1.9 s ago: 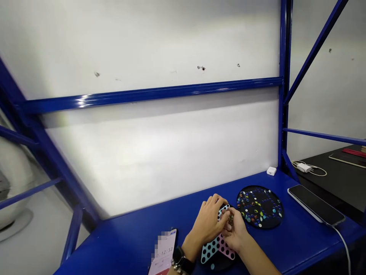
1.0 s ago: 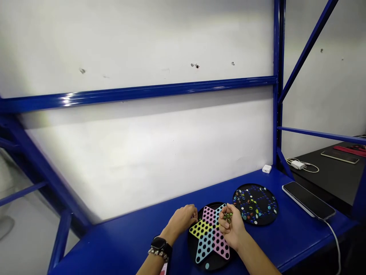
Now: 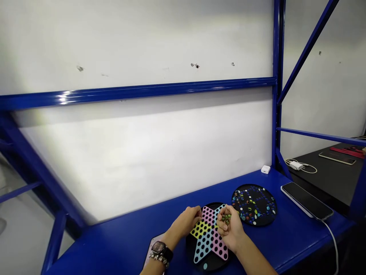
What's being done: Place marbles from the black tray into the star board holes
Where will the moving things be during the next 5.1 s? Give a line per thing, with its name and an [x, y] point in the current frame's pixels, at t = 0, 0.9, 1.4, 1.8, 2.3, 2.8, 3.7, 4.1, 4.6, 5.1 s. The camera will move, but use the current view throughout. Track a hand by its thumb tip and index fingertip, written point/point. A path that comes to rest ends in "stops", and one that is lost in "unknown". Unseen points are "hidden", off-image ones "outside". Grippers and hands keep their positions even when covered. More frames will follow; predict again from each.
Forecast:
left hand: [198, 218]/[201, 220] [224, 218]/[226, 222] [211, 216]/[213, 213] [202, 226]/[205, 222] [218, 274]/[215, 231] outside/[217, 231] [221, 272]/[217, 230] stops
right hand: [224, 205]/[223, 212] [219, 208]/[223, 217] [235, 188]/[243, 196] [238, 200]/[240, 204] [215, 245]/[211, 232] [219, 242]/[213, 232] [275, 200]/[267, 195] [268, 200]/[265, 199] [265, 202]/[264, 201] [262, 189]/[270, 200]

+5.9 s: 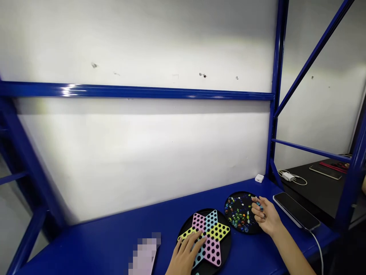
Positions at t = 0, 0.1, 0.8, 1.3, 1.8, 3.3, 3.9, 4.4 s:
handful of light blue marbles: [262, 212] [262, 214] hidden hidden [246, 199] hidden hidden hidden
left hand: outside/[208, 238] outside/[208, 239] [209, 271]/[207, 238] outside/[208, 238] outside/[208, 239] outside/[210, 238] stops
right hand: [257, 195]/[254, 201] [257, 197]/[255, 201] [239, 184]/[242, 193] [231, 201]/[230, 201] [240, 184]/[238, 190] [238, 228]/[232, 223] [235, 215]/[233, 220] [239, 235]/[231, 225]

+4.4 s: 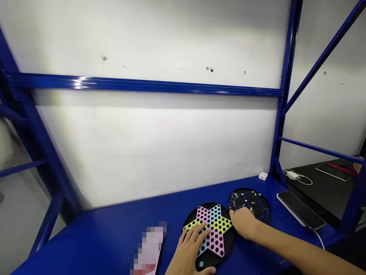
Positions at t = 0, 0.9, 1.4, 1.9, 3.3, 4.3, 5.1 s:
right hand: [240, 228]/[233, 218] [238, 219]/[232, 214] [241, 195]/[244, 206] [281, 195]/[285, 207] [223, 196]/[223, 207] [217, 200]/[216, 209] [231, 205]/[232, 197]

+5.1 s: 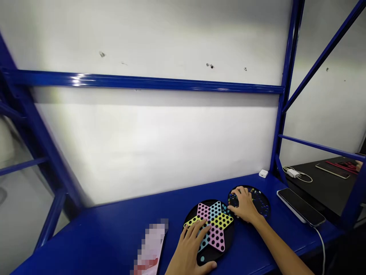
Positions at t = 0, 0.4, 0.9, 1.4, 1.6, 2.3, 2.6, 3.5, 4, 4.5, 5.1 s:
handful of dark blue marbles: hidden hidden hidden hidden hidden [243, 187] hidden hidden [265, 197] [268, 203] [272, 211]
right hand: [231, 202]/[232, 195] [248, 194]/[244, 192] [235, 196]/[232, 199] [236, 184]/[235, 185] [235, 192]/[231, 190] [241, 177]/[240, 183] [230, 194]/[230, 198] [257, 194]/[263, 202] [260, 186]/[260, 193] [263, 199]/[266, 208] [267, 201]/[269, 209]

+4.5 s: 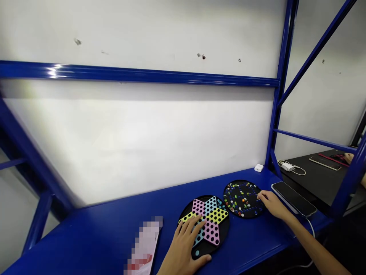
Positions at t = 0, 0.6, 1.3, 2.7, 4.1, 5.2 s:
handful of dark blue marbles: [262, 197] [266, 204] hidden hidden hidden [224, 227]
right hand: [258, 194]/[260, 201] [261, 195]/[263, 203] [253, 206]/[255, 214] [222, 222]/[221, 219] [226, 232]/[220, 226] [235, 205]/[234, 212]

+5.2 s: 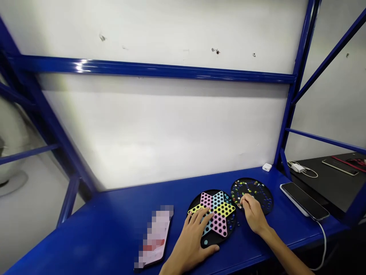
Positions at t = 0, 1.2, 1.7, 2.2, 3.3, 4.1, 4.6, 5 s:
right hand: [242, 200]/[241, 208] [222, 225]/[219, 222] [231, 243]/[225, 217] [255, 202]/[250, 198] [242, 204]/[246, 209] [238, 202]/[240, 205] [233, 187]/[237, 195] [232, 188]/[235, 194]

